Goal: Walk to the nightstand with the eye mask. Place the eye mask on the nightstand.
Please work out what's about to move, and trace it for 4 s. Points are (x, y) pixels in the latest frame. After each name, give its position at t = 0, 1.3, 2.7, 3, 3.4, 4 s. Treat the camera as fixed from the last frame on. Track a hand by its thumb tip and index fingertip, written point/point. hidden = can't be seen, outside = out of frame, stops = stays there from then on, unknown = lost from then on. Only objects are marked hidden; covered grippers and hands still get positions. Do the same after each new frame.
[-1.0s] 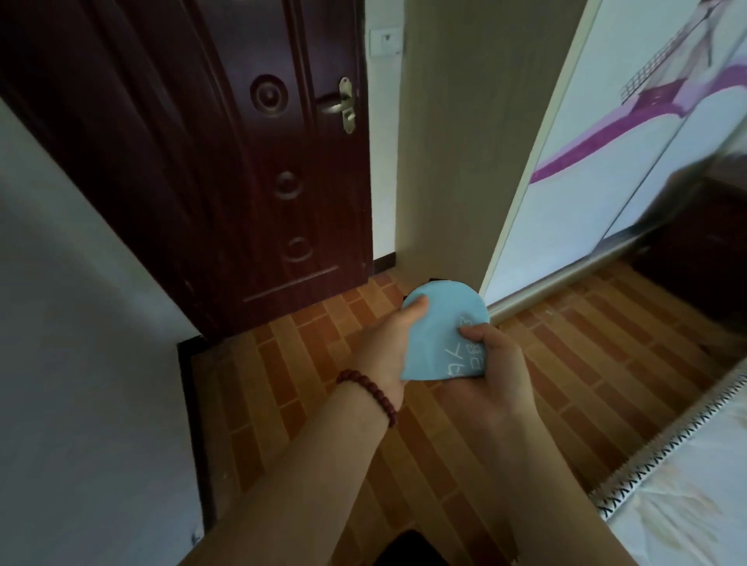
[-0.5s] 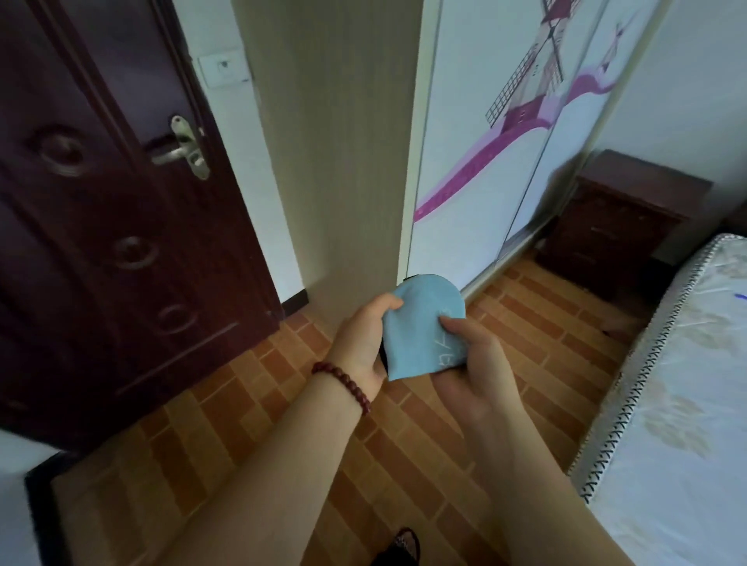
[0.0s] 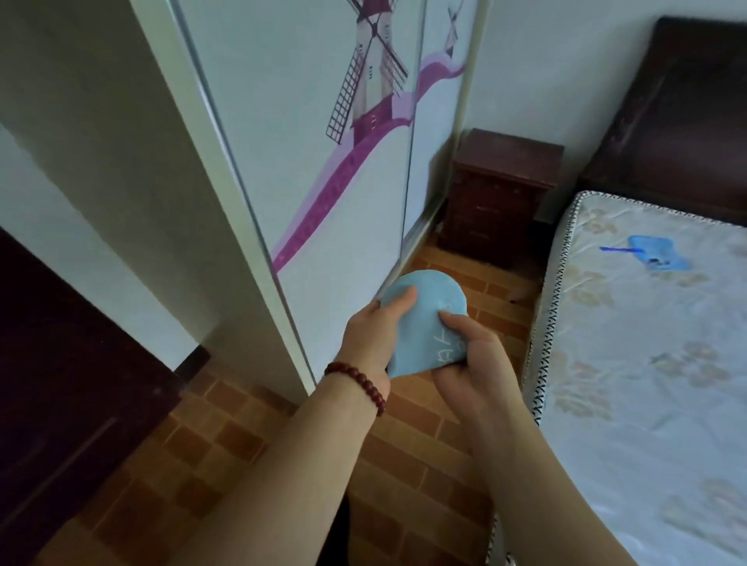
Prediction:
light blue folded eye mask: (424, 322) (539, 107) (541, 48) (539, 42) (542, 43) (532, 54)
left hand: (418, 289)/(413, 299) (537, 89)/(535, 95) (536, 42)/(538, 45) (531, 38)/(533, 42) (535, 40)/(536, 39) (525, 53)/(524, 53)
right hand: (430, 312)/(423, 304) (544, 99)/(535, 109) (548, 40)/(542, 47) (542, 42)/(538, 45) (547, 42)/(539, 49) (538, 55)/(536, 57)

